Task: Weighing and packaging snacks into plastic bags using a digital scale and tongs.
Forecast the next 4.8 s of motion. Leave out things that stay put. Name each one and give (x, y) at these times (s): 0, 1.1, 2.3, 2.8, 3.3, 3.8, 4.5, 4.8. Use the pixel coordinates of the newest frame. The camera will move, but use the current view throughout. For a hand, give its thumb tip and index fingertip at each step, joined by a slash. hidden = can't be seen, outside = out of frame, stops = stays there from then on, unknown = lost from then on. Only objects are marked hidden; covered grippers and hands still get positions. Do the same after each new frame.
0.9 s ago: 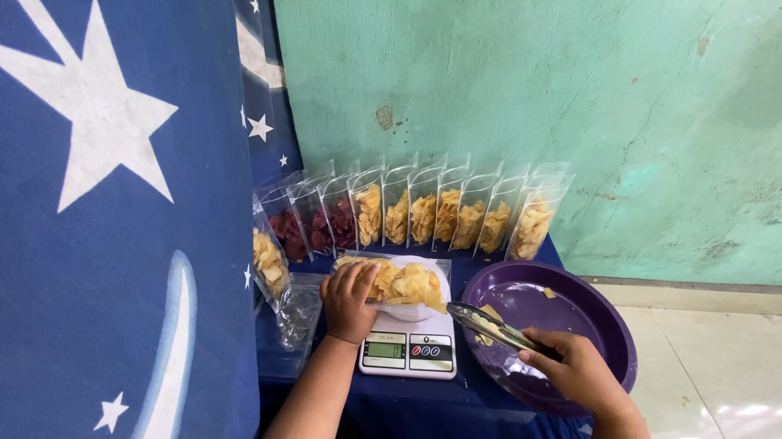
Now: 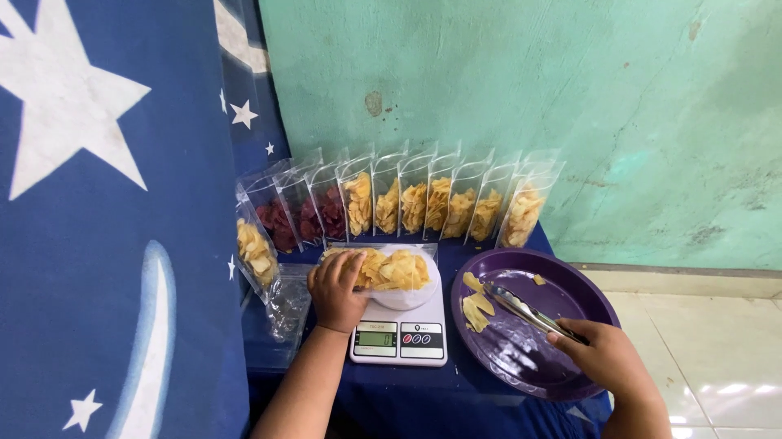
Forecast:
metal tongs: (535, 316) (491, 309) (488, 312) (487, 298) (488, 291) (490, 286) (540, 317) (529, 321)
right hand: (549, 335)/(557, 325) (504, 335)/(514, 305) (502, 332)/(506, 346) (497, 321)/(507, 310) (498, 316)/(503, 307) (500, 313)/(504, 303) (555, 337)/(563, 331) (542, 342)/(554, 325)

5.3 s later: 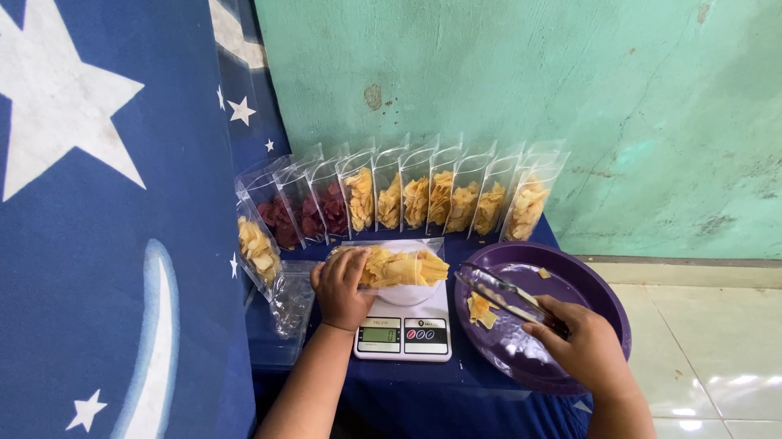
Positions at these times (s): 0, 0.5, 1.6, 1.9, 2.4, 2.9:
metal tongs: (510, 299) (498, 309) (537, 319) (552, 319) (538, 282) (512, 264)
right hand: (526, 328)/(540, 299) (519, 330)/(523, 345) (556, 337)/(562, 351) (565, 339)/(578, 336) (546, 305)/(562, 292) (536, 287)/(541, 259)

